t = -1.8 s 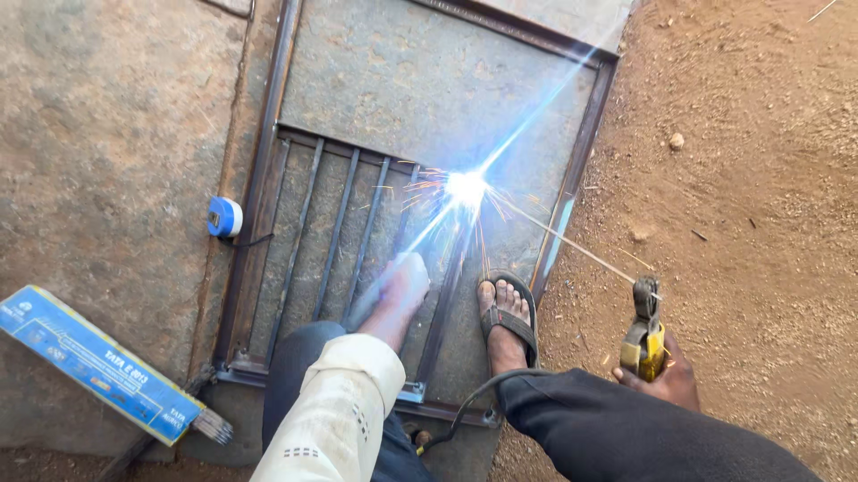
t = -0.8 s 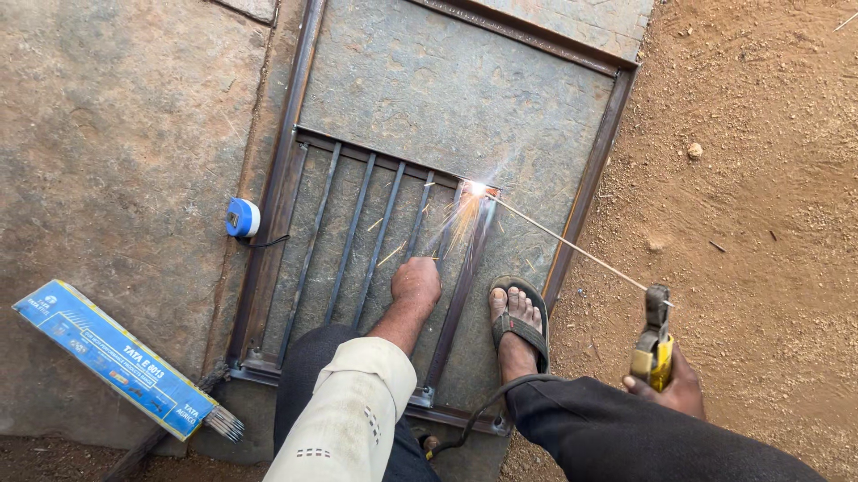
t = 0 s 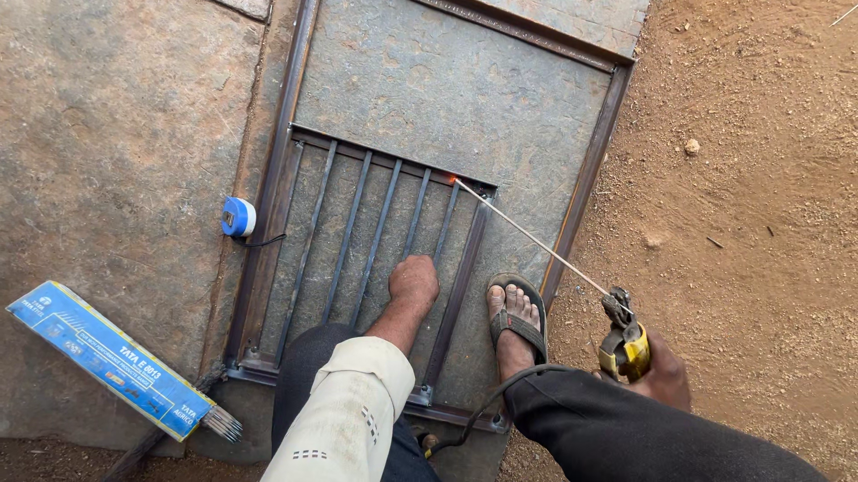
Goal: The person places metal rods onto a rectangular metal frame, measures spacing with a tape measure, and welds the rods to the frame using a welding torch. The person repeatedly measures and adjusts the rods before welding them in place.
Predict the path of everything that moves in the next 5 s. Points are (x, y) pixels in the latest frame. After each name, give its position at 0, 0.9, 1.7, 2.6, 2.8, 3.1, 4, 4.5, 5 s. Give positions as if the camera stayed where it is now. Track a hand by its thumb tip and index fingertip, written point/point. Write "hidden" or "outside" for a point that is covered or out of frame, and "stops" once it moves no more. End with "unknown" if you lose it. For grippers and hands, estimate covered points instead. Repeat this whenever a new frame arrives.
yellow welding electrode holder: (625, 343) (624, 339) (623, 337) (670, 298) (664, 299) (664, 295) (668, 301) (654, 283) (540, 178)
blue and white tape measure: (237, 217) (237, 217) (237, 217) (237, 217) (237, 217) (237, 217) (237, 217) (249, 205) (264, 205)
left hand: (424, 276)/(424, 272) (424, 276)/(424, 274) (424, 275)/(424, 273) (445, 267)/(427, 263) (440, 265)/(433, 263) (433, 264)/(435, 269) (424, 206)/(411, 220) (298, 181)/(272, 173) (254, 214)/(244, 201)
right hand: (594, 376)/(625, 335) (594, 370)/(633, 322) (592, 369)/(631, 322) (644, 314)/(661, 289) (640, 313)/(658, 288) (641, 308)/(658, 284) (651, 313)/(670, 292) (646, 289)/(656, 264) (552, 151)/(559, 141)

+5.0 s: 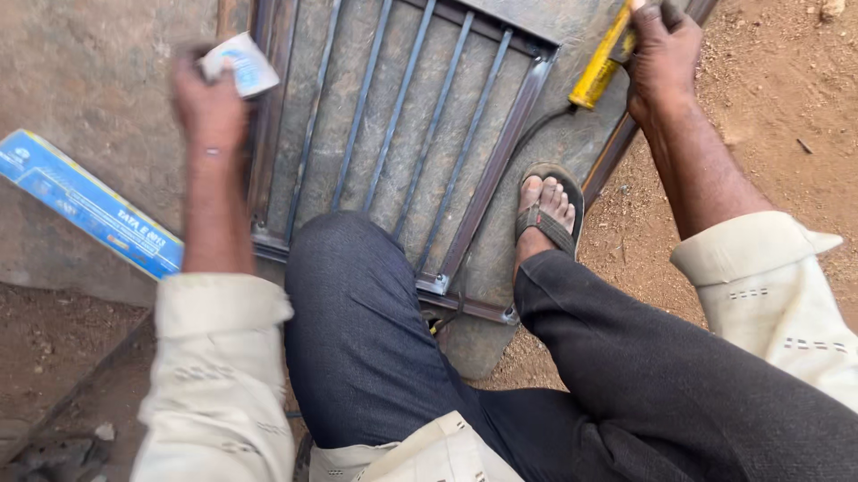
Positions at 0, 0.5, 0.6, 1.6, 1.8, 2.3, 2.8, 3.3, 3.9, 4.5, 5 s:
yellow welding electrode holder: (606, 56) (604, 34) stops
blue and white tape measure: (241, 66) (543, 174) (540, 179) (596, 131) (593, 123) (582, 117) (601, 118) (592, 99) (586, 107) (600, 112) (537, 100)
left hand: (233, 77)/(218, 58) (542, 161)/(532, 134) (545, 161)/(536, 140) (423, 87)/(409, 83) (400, 76)/(400, 76) (402, 82)/(404, 86) stops
right hand: (633, 14)/outside (528, 201)/(538, 131) (529, 201)/(538, 129) (586, 139)/(574, 109) (582, 131)/(573, 99) (570, 127)/(562, 93) (598, 126)/(580, 101) (590, 109)/(576, 90) (581, 116)/(562, 94) (600, 121)/(583, 86) (536, 109)/(517, 74)

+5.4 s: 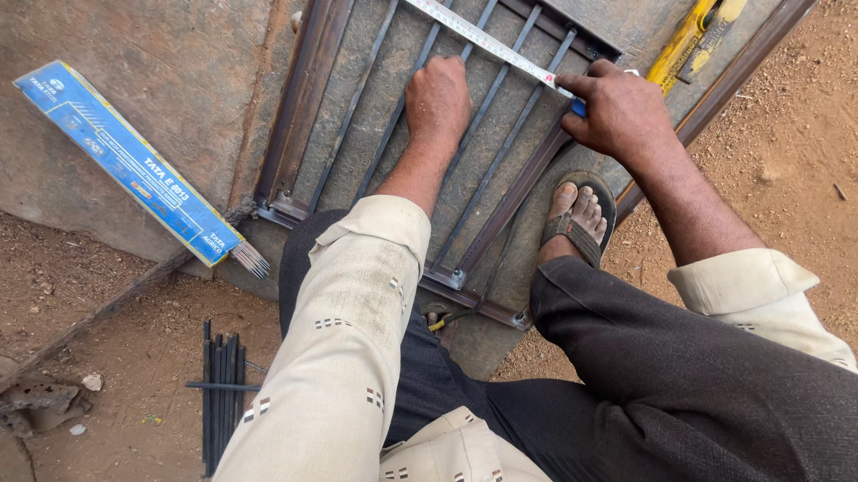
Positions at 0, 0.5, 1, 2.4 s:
blue and white tape measure: (582, 104) (584, 106) (583, 108) (673, 178)
right hand: (573, 116)/(565, 78) (577, 118)/(566, 81) (577, 119)/(566, 82) (664, 187)/(654, 156)

